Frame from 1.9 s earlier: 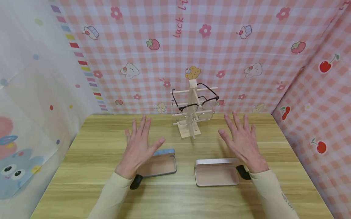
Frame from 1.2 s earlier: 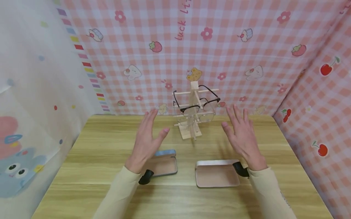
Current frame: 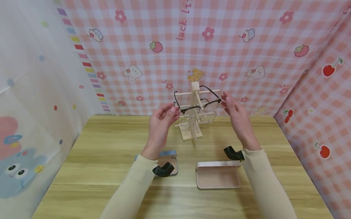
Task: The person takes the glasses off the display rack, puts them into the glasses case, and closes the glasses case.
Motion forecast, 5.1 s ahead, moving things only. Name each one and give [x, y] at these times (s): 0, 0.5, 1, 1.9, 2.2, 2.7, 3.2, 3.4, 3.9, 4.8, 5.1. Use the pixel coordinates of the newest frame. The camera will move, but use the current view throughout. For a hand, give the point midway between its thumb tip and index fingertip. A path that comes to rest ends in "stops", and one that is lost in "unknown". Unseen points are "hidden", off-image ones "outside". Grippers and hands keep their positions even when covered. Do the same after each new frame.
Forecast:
black half-rim glasses: [201, 107] [201, 107] [201, 107] [202, 109] [200, 113] [197, 120] [194, 125] [193, 126] [190, 128] stops
left hand: [174, 106] [177, 106] [178, 105] [177, 105] [175, 106] [172, 112] [171, 117] [170, 119] [167, 122] stops
right hand: [222, 95] [218, 94] [216, 95] [220, 96] [219, 101] [215, 111] [213, 121] [211, 123] [207, 128] stops

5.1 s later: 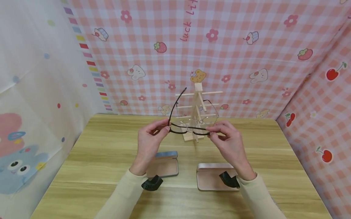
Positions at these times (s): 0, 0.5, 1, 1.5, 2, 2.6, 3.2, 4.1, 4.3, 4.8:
black half-rim glasses: [190, 130] [189, 129] [186, 130] [185, 132] [184, 132] [182, 135] [180, 137] [165, 147] [162, 150] [158, 158]
left hand: [169, 123] [169, 125] [167, 127] [166, 130] [165, 131] [165, 135] [163, 139] [147, 145] [145, 148] [142, 157]
right hand: [207, 130] [206, 129] [203, 129] [201, 131] [199, 131] [199, 134] [197, 136] [180, 146] [178, 149] [175, 155]

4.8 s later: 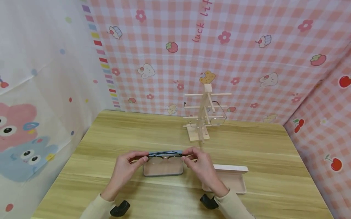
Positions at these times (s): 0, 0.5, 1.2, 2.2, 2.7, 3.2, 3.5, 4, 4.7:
black half-rim glasses: [165, 156] [163, 162] [162, 163] [163, 164] stops
left hand: [149, 154] [147, 159] [147, 159] [149, 162] [149, 162] [147, 161] [141, 157] [142, 148] [149, 152]
right hand: [181, 154] [178, 158] [176, 159] [178, 160] [178, 162] [180, 161] [181, 158] [181, 148] [177, 150]

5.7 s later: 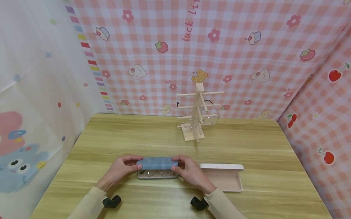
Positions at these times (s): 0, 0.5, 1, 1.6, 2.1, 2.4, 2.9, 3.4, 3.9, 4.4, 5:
left hand: [143, 160] [143, 161] [142, 162] [143, 163] [144, 150] [150, 142] [163, 129] [172, 121] [176, 118] [179, 118] [180, 117]
right hand: [171, 161] [171, 164] [170, 165] [166, 167] [171, 152] [180, 146] [219, 121] [225, 112] [220, 111] [218, 112] [217, 112]

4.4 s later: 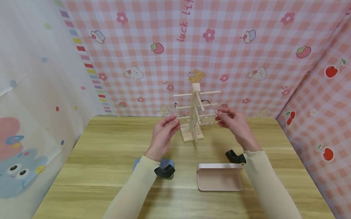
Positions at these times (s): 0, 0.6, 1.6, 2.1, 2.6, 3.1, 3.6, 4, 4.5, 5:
thin gold wire-frame glasses: [198, 120] [198, 120] [200, 130] [200, 140] [200, 147] [198, 154] [197, 153] [195, 152] [193, 151] [193, 151]
left hand: [177, 118] [177, 118] [178, 125] [179, 132] [179, 138] [178, 144] [176, 146] [174, 145] stops
right hand: [215, 112] [214, 112] [218, 120] [218, 131] [218, 140] [218, 149] [215, 152] [212, 152] [210, 152] [210, 151]

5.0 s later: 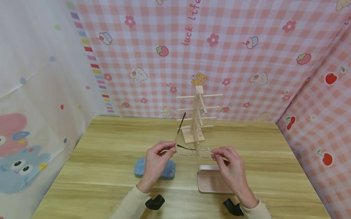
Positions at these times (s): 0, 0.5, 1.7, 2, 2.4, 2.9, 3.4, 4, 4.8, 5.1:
thin gold wire-frame glasses: [195, 151] [193, 150] [190, 149] [190, 149] [190, 149] [190, 150] [194, 150] [198, 151] [206, 154] [211, 158]
left hand: [175, 144] [174, 144] [173, 145] [173, 145] [173, 146] [173, 148] [175, 150] [179, 150] [187, 153] [191, 156]
right hand: [212, 152] [209, 151] [207, 149] [206, 148] [206, 148] [206, 148] [211, 148] [214, 149] [222, 153] [227, 155]

